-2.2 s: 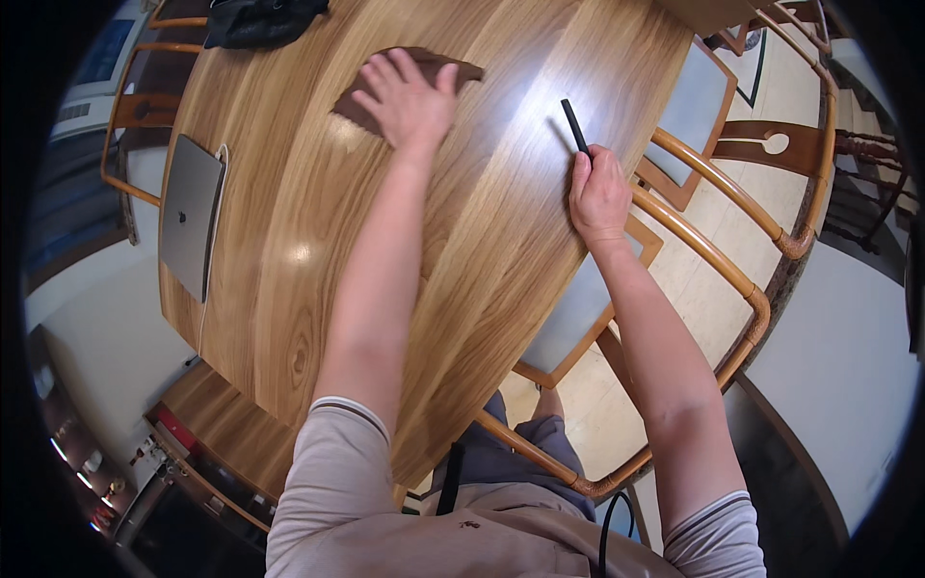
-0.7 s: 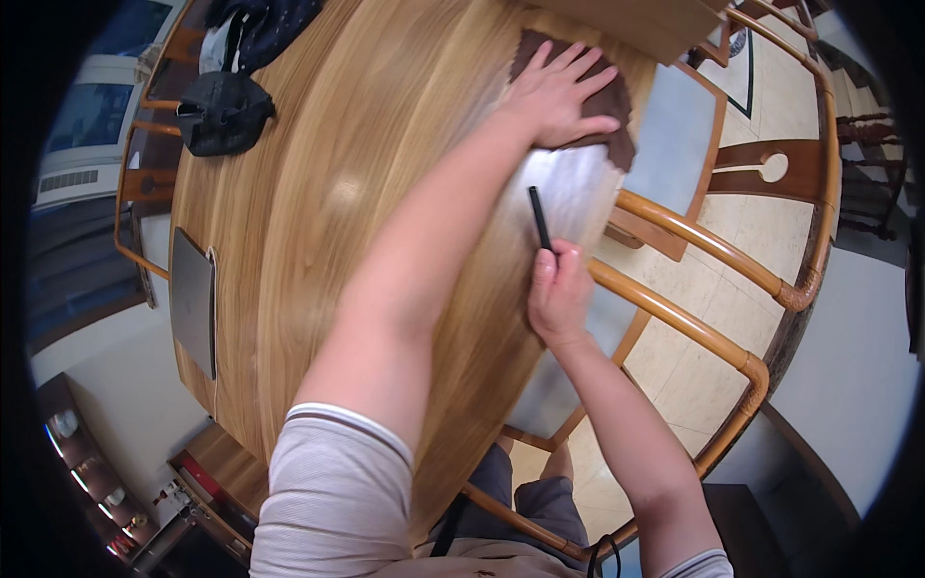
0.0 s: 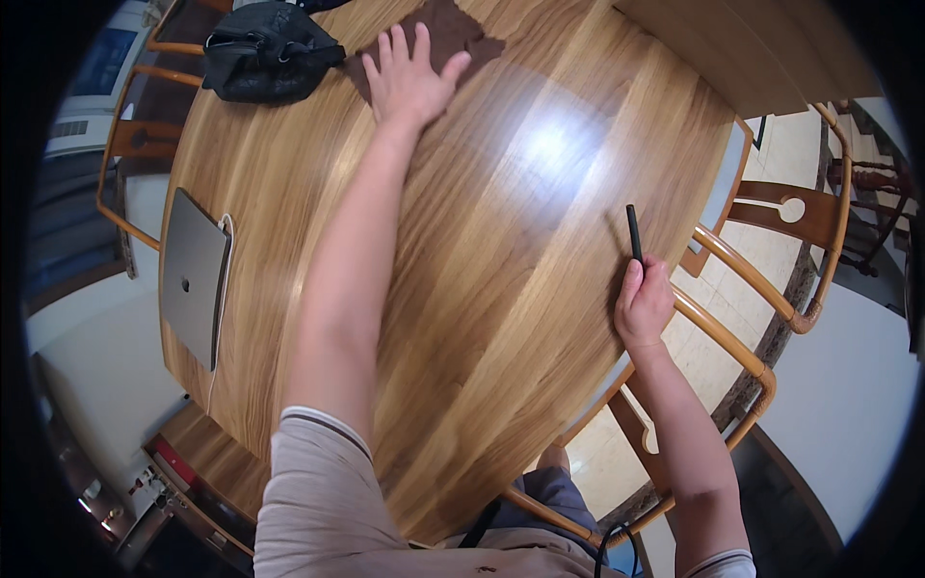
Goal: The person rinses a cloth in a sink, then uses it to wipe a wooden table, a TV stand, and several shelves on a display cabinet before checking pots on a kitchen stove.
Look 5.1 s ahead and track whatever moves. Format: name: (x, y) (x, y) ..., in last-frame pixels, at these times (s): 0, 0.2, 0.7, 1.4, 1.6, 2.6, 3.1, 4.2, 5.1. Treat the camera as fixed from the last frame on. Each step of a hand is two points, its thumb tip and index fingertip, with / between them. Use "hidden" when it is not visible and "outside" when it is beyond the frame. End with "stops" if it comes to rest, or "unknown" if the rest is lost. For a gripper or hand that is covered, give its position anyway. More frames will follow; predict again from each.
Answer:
brown cloth: (429, 46) (522, 128) (583, 83) (630, 136) (548, 235) (641, 217) (481, 445) (325, 439) (265, 458)
black pen: (634, 238) (631, 237) (628, 229) (635, 215) (649, 220) (634, 456) (545, 430) (437, 507) (329, 482)
left hand: (470, 59)/(422, 20) (572, 153)/(536, 89) (597, 105)/(575, 47) (668, 172)/(651, 106) (577, 272)/(550, 211) (670, 260)/(665, 201) (509, 469)/(488, 440) (335, 439)/(301, 419) (239, 451)/(258, 443)
right hand: (631, 261)/(638, 261) (629, 259)/(634, 260) (627, 255)/(633, 256) (636, 247)/(642, 243) (643, 247)/(647, 243) (632, 467)/(623, 469) (556, 450)/(554, 449) (447, 518)/(457, 517) (335, 492)/(343, 496)

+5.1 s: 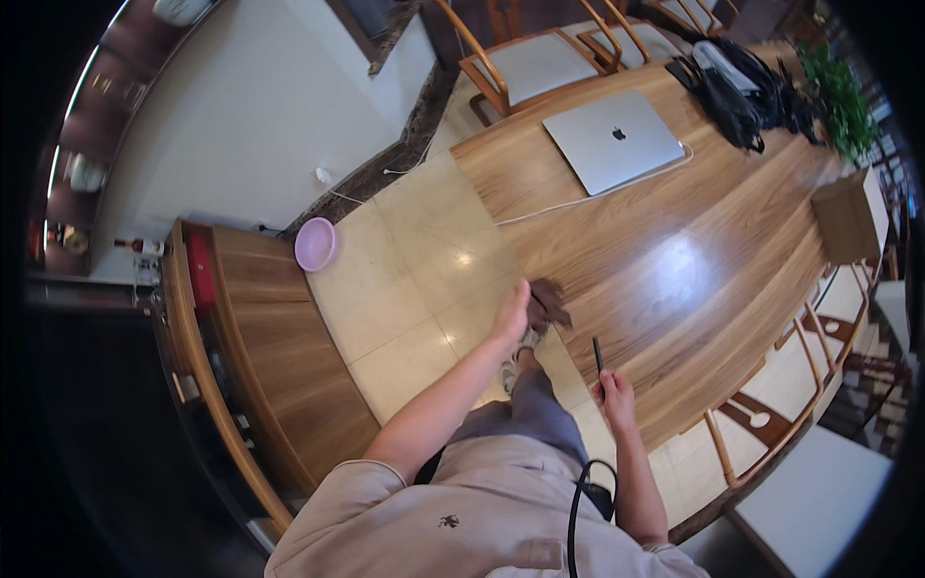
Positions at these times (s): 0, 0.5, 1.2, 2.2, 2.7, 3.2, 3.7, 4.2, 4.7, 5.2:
brown cloth: (545, 305) (522, 201) (498, 151) (571, 258) (584, 239) (529, 255) (578, 281) (611, 337) (515, 313) (369, 353)
black pen: (598, 358) (581, 250) (547, 234) (609, 364) (602, 296) (629, 282) (685, 277) (676, 275) stops
left hand: (519, 281)/(532, 290) (525, 225)/(529, 205) (509, 168)/(511, 140) (574, 293)/(587, 263) (580, 266)/(600, 254) (521, 268)/(544, 263) (576, 299)/(587, 282) (613, 330)/(617, 324) (500, 331)/(496, 311) (344, 375)/(336, 377)
right hand: (603, 370)/(596, 381) (589, 286)/(588, 295) (551, 287)/(548, 300) (593, 389)/(585, 396) (588, 326)/(587, 337) (615, 309)/(621, 316) (655, 306)/(669, 305) (614, 338)/(609, 334) (545, 322)/(549, 326) (413, 339)/(408, 332)

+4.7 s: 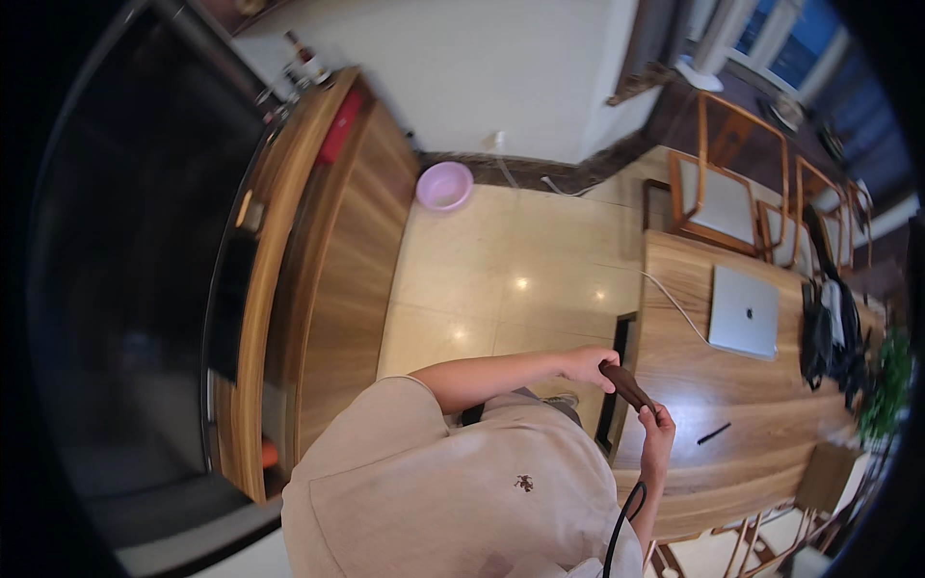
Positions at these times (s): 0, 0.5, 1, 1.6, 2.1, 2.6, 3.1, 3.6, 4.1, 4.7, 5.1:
brown cloth: (627, 387) (532, 345) (490, 377) (376, 274) (338, 235) (293, 202) (307, 212) (302, 208) (291, 199) (309, 204) (305, 200)
left hand: (609, 393)/(612, 375) (496, 347)/(484, 341) (452, 372)/(448, 365) (339, 290)/(335, 272) (312, 252)/(310, 247) (278, 229)/(273, 235) (295, 241)/(289, 238) (285, 242)/(283, 242) (270, 225)/(270, 228) (300, 225)/(295, 226) (292, 224)/(291, 228)
right hand: (644, 408)/(642, 412) (572, 360)/(573, 353) (531, 350)/(536, 347) (432, 236)/(430, 251) (356, 194)/(359, 204) (302, 168)/(308, 162) (324, 208)/(335, 204) (317, 190)/(324, 192) (285, 174)/(289, 173) (308, 187)/(302, 189) (308, 180)/(306, 181)

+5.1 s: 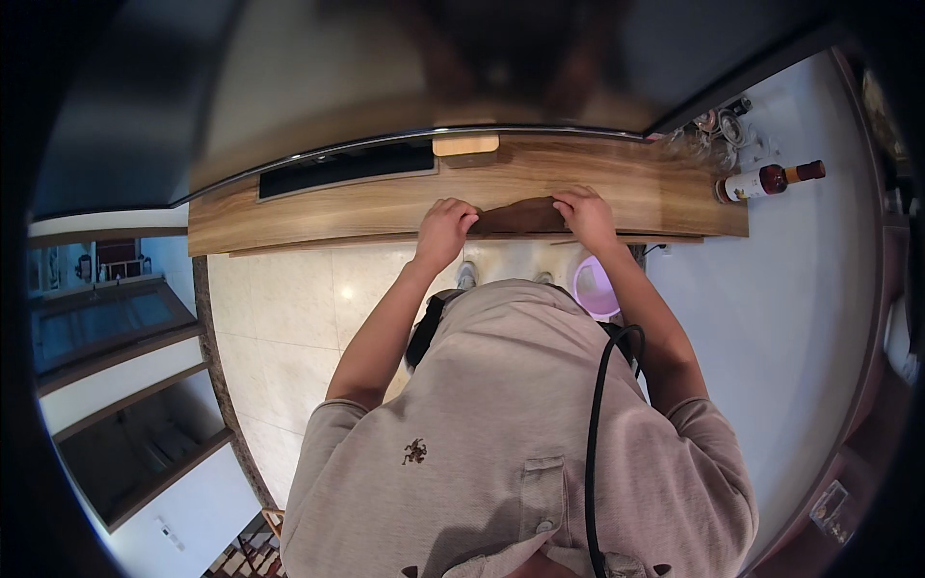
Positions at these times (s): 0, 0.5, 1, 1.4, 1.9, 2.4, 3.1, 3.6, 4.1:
brown cloth: (520, 218) (511, 244) (494, 206) (491, 205) (551, 195) (670, 204) (535, 154) (589, 210) (411, 206)
left hand: (475, 218)/(470, 214) (462, 237)/(457, 233) (498, 238)/(496, 207) (499, 255)/(512, 214) (573, 244)/(582, 189) (688, 254)/(698, 203) (588, 152)/(568, 127) (611, 255)/(618, 205) (425, 241)/(422, 200)
right hand: (557, 206)/(556, 196) (566, 242)/(563, 234) (515, 234)/(519, 205) (514, 255)/(518, 217) (614, 315)/(627, 306) (608, 357)/(613, 351) (619, 336)/(622, 330) (620, 331)/(622, 325) (580, 301)/(584, 292)

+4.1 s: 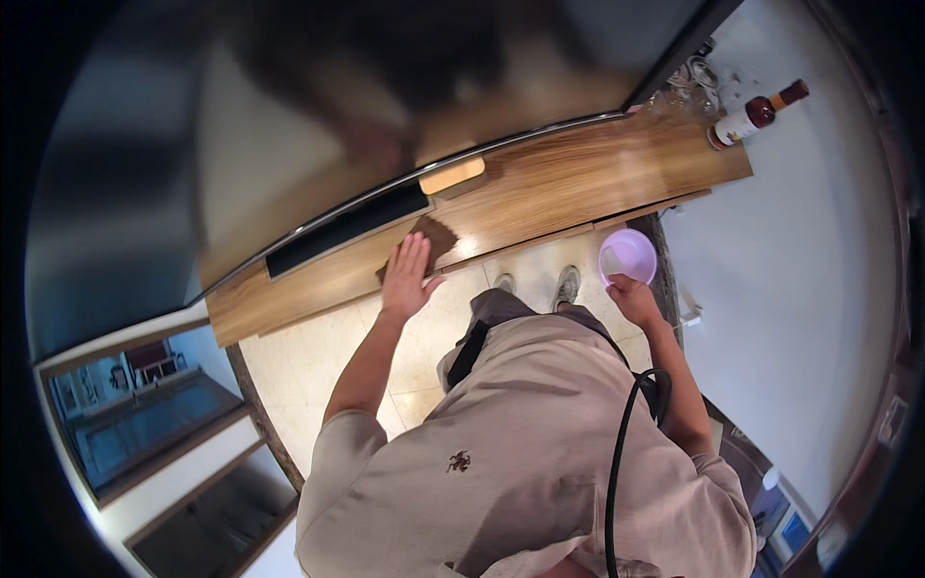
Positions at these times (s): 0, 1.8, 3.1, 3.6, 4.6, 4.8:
brown cloth: (421, 247) (663, 200) (895, 190) (877, 172) (878, 230) (872, 157)
left hand: (444, 277)/(429, 238) (666, 199)/(675, 193) unknown
right hand: (609, 290)/(611, 279) (659, 287)/(661, 276) (874, 276)/(897, 264) (862, 300)/(882, 289) (850, 340)/(871, 335) (846, 324)/(867, 317)

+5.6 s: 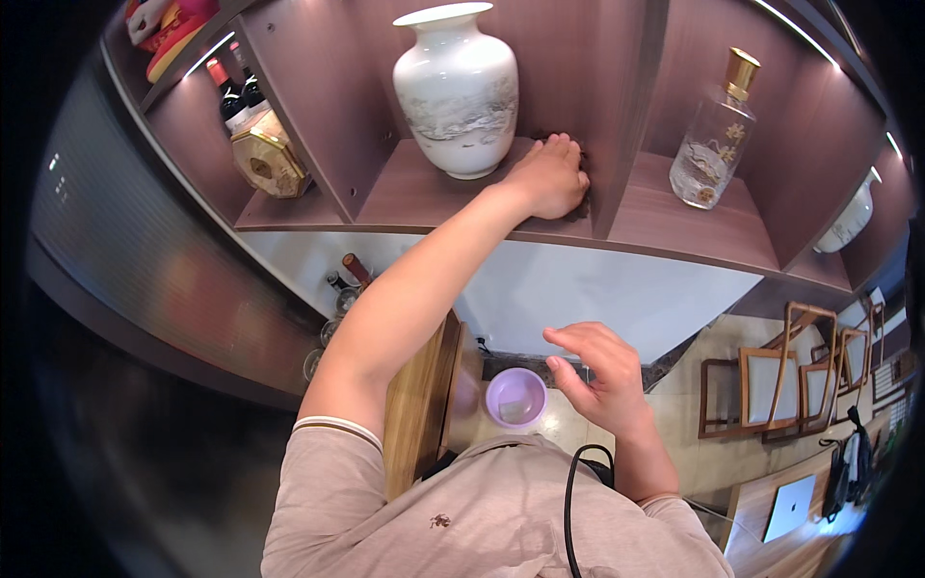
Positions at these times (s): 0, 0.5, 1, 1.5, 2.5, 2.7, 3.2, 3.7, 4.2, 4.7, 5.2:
brown cloth: (575, 181) (461, 223) (515, 244) (690, 214) (752, 221) (756, 254) (754, 314) (776, 407) (831, 281) (788, 239) (784, 237)
left hand: (583, 178)/(570, 147) (467, 239)/(440, 189) (484, 248)/(505, 226) (656, 218)/(683, 192) (767, 277)/(741, 204) (750, 279)/(758, 239) (749, 304)/(767, 296) (770, 400)/(784, 399) (775, 385)/(777, 358) (683, 412)/(685, 400) (675, 427)/(677, 418)
right hand: (552, 361)/(550, 337) (511, 371)/(507, 347) (518, 378)/(520, 351) (674, 337)/(699, 295) (731, 402)/(738, 385) (730, 423)/(739, 407) (719, 483)/(730, 469) (769, 418)/(782, 390) (825, 299)/(842, 275) (781, 260)/(767, 237) (778, 260)/(771, 243)

